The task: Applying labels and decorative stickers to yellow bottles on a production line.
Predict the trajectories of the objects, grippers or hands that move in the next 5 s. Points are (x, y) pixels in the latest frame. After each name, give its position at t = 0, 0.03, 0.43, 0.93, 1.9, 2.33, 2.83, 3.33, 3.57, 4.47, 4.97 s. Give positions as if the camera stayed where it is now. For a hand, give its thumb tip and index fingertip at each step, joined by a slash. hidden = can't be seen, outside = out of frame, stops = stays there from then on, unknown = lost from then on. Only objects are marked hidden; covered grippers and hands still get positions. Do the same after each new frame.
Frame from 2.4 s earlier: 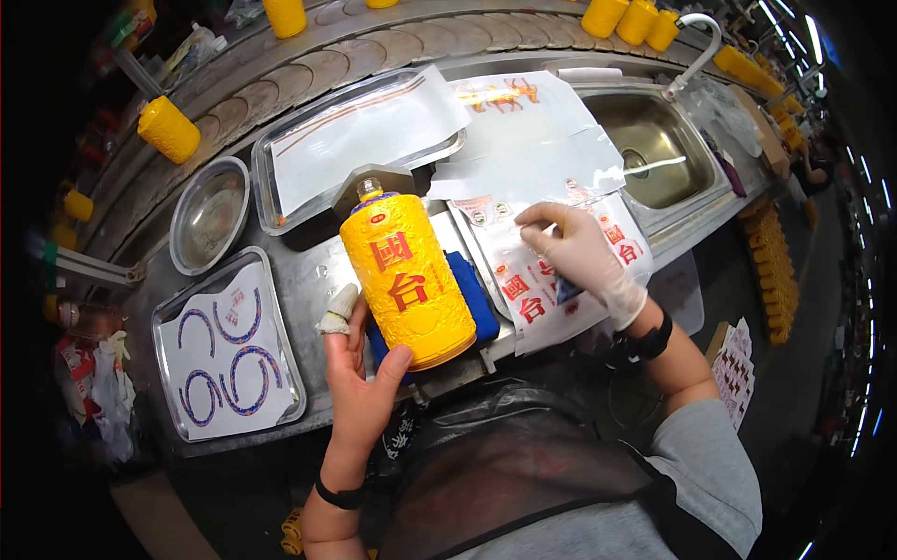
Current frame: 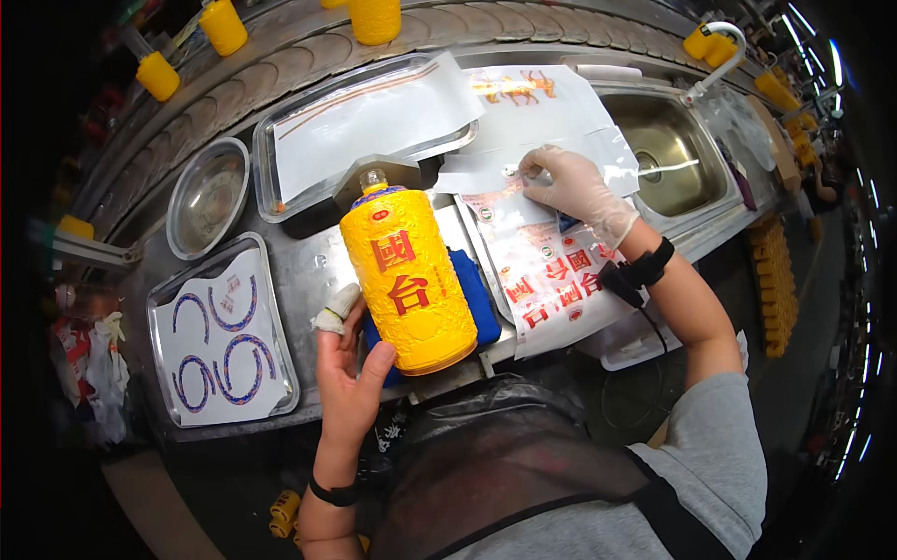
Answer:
small round emblem decal: (513, 174) (514, 174) (509, 171) (508, 175) (438, 352) (423, 351) (424, 320) (432, 318) stops
blue scraper card: (566, 221) (565, 222) (562, 215) (576, 249) hidden hidden hidden hidden hidden hidden hidden
left hand: (392, 345)/(352, 289) (392, 345)/(353, 289) (391, 348)/(354, 292) (367, 341)/(320, 279) (446, 374)/(401, 312) (426, 369)/(382, 306) (417, 338)/(361, 271) (396, 347)/(350, 292) (420, 348)/(368, 283) (423, 350)/(369, 284) unknown
right hand: (534, 187)/(532, 173) (531, 185)/(529, 173) (526, 173)/(532, 172) (531, 190)/(534, 186) (463, 368)/(459, 359) (469, 384)/(468, 348) (468, 340)/(462, 301) (478, 328)/(476, 278) (458, 340)/(469, 276) stops

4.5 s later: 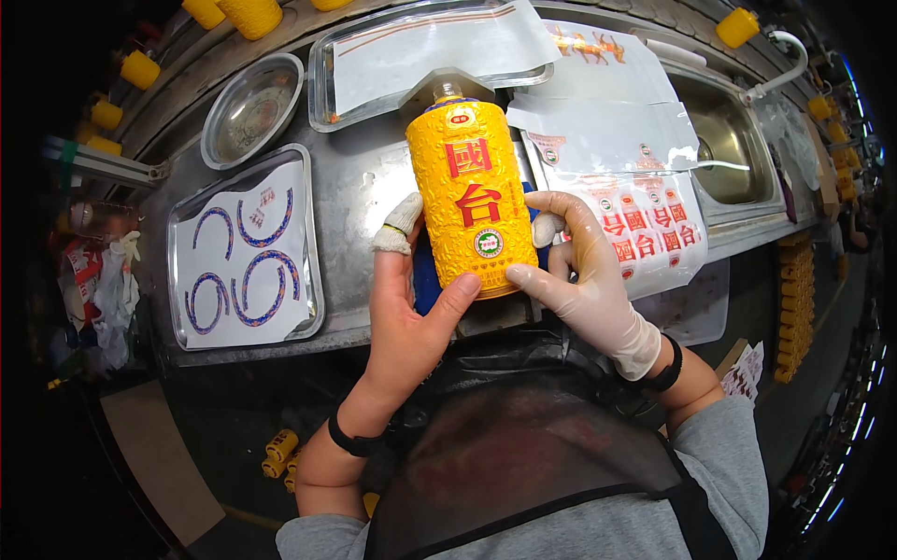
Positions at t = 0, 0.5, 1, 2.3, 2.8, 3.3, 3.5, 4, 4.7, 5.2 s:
small round emblem decal: (488, 244) (488, 244) (487, 243) (490, 242) (493, 242) (494, 241) (489, 241) (473, 248) stops
right hand: (511, 277)/(530, 207) (511, 277)/(530, 207) (510, 275)/(530, 206) (512, 270)/(531, 205) (519, 266)/(531, 205) (519, 265)/(533, 201) (530, 253)/(531, 202) (522, 264)/(524, 217) (516, 272)/(523, 217) (515, 274)/(523, 218)

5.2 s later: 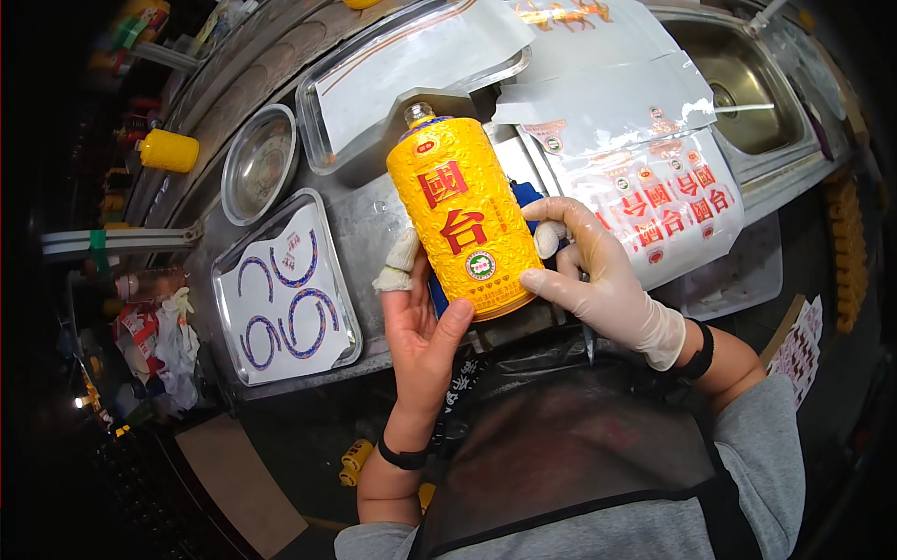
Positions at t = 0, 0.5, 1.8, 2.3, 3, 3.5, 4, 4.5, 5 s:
small round emblem decal: (479, 265) (482, 264) (482, 265) (481, 265) (483, 264) (484, 264) (478, 266) (485, 263) (500, 254)

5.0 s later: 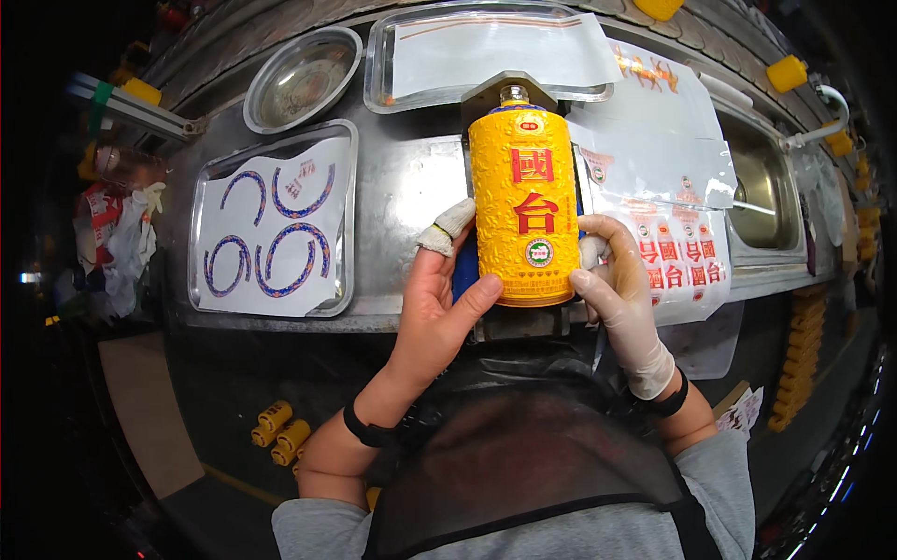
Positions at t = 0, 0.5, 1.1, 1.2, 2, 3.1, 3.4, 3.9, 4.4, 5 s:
small round emblem decal: (538, 252) (541, 252) (540, 251) (538, 253) hidden (544, 250) (539, 250) (532, 250) (525, 249) (515, 251)
blue scraper card: (598, 347) (597, 348) (643, 259) (637, 254) (604, 270) (570, 304) (616, 284) (611, 310) (617, 316) (586, 328)
right hand: (569, 277)/(580, 223) (567, 275)/(580, 221) (667, 198)/(633, 193) (662, 207)/(629, 198) (597, 270)/(614, 232) (581, 335)/(572, 327) (619, 267)/(626, 238) (603, 288)/(616, 268) (620, 266)/(615, 270) (563, 269)/(571, 267)

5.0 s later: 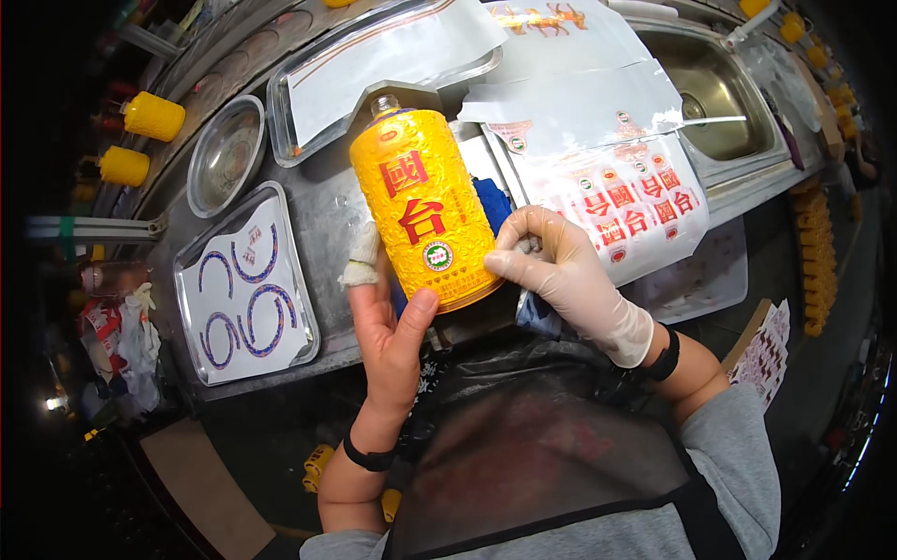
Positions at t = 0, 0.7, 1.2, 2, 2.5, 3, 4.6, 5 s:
yellow bottle with red characters: (423, 207) (426, 208) (426, 208) (430, 205) (426, 204) (426, 201) (441, 210) (453, 210)
small round emblem decal: (437, 256) (445, 255) (457, 249) (466, 242) (459, 243) (456, 246) (472, 235) (486, 229)
right hand: (491, 259)/(503, 253) (538, 314)/(504, 294) (493, 332)/(449, 300) (533, 317)/(499, 283) (524, 322)/(496, 285) (523, 321)/(502, 285) (557, 255)/(553, 203) (488, 284)/(506, 202)

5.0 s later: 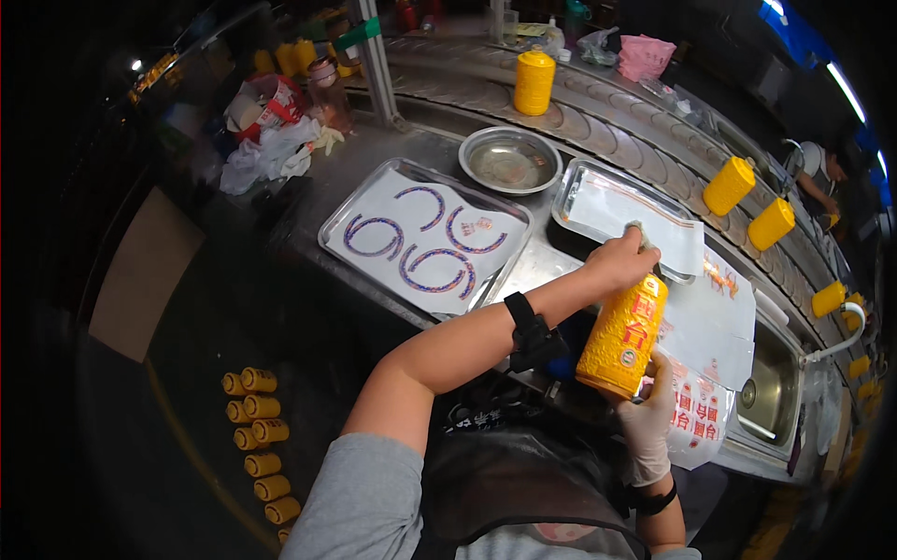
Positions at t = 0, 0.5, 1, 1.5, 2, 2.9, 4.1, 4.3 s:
yellow bottle with red characters: (622, 333) (462, 392) (259, 397) (303, 468) (283, 456) (281, 463) hidden hidden
small round emblem decal: (628, 357) (517, 438) hidden hidden hidden hidden hidden hidden
blue scraper card: hidden hidden hidden hidden hidden hidden (724, 432) (715, 463)
plain yellow bottle: hidden hidden hidden hidden hidden hidden (634, 109) (617, 118)
left hand: (657, 253)/(635, 245) (426, 328)/(432, 309) (249, 400)/(237, 396) (284, 463)/(276, 468) (277, 458)/(271, 464) (276, 458)/(269, 462) (617, 101)/(592, 73) (612, 95)/(591, 60)
right hand: (605, 385)/(650, 352) (542, 425)/(547, 358) (613, 366)/(606, 321) (674, 321)/(670, 298) (637, 262)/(634, 247) (592, 285)/(599, 274) (744, 389)/(749, 380) (740, 431)/(744, 427)

